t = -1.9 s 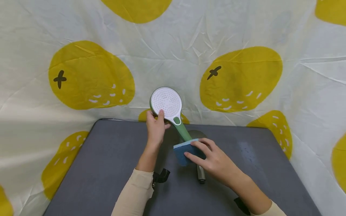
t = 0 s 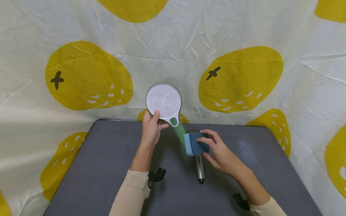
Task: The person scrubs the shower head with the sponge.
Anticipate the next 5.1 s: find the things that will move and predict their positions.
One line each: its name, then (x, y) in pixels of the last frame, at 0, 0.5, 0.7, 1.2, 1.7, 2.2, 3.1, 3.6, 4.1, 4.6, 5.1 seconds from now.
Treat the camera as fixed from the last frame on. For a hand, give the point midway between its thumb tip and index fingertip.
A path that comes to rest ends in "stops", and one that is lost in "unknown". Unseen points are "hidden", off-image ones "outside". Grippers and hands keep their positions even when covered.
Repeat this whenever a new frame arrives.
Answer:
green shower head: (171, 116) (169, 120) (167, 122) (164, 124) (163, 125) (163, 126) (173, 124) (179, 126) (175, 124) stops
blue sponge: (196, 144) (197, 141) (200, 139) (199, 140) (199, 142) (199, 143) (195, 139) (194, 130) (188, 144) (184, 153) (187, 133)
left hand: (160, 108) (157, 106) (156, 104) (150, 107) (160, 108) (154, 109) (172, 116) (178, 119) (175, 116) stops
right hand: (204, 146) (204, 146) (208, 144) (205, 145) (206, 149) (206, 150) (202, 144) (199, 134) (196, 147) (192, 154) (194, 137)

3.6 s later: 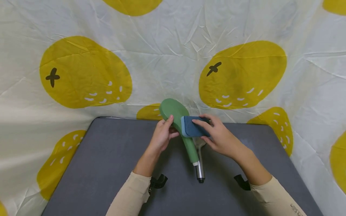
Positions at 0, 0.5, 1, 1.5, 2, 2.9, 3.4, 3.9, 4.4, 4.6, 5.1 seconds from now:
green shower head: (180, 123) (175, 121) (174, 120) (174, 121) (170, 120) (170, 120) (166, 116) (166, 118) (169, 118) stops
blue sponge: (195, 127) (189, 141) (186, 150) (188, 131) (186, 158) (183, 125) (185, 143) (187, 144) (184, 126) (185, 134) (181, 158)
left hand: (179, 116) (175, 113) (174, 112) (174, 115) (166, 112) (164, 114) (157, 110) (157, 112) (161, 111) (160, 111) (164, 111)
right hand: (200, 130) (197, 144) (193, 151) (195, 134) (197, 161) (189, 129) (193, 147) (194, 148) (191, 129) (191, 138) (191, 161)

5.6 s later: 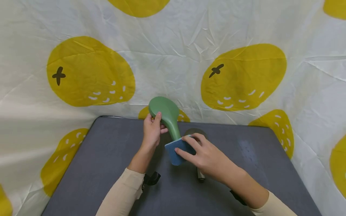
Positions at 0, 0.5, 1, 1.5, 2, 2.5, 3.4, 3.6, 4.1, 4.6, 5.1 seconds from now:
green shower head: (169, 120) (170, 118) (169, 119) (168, 119) (169, 118) (168, 117) (165, 125) (165, 131) (165, 140) (163, 147) (163, 149)
blue sponge: (179, 151) (185, 152) (194, 148) (188, 150) (186, 150) (192, 154) (211, 144) (215, 144) (225, 140) (230, 138) (232, 139)
left hand: (164, 113) (163, 111) (161, 111) (160, 110) (160, 110) (157, 109) (158, 119) (159, 124) (161, 133) (161, 139) (161, 140)
right hand: (188, 154) (195, 156) (203, 151) (196, 152) (195, 154) (202, 155) (218, 149) (222, 149) (231, 143) (235, 142) (238, 143)

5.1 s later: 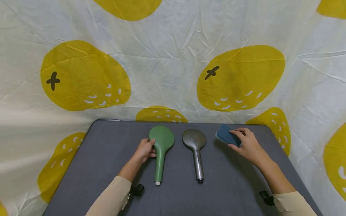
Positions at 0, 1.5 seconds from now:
left hand: (158, 141) (148, 138)

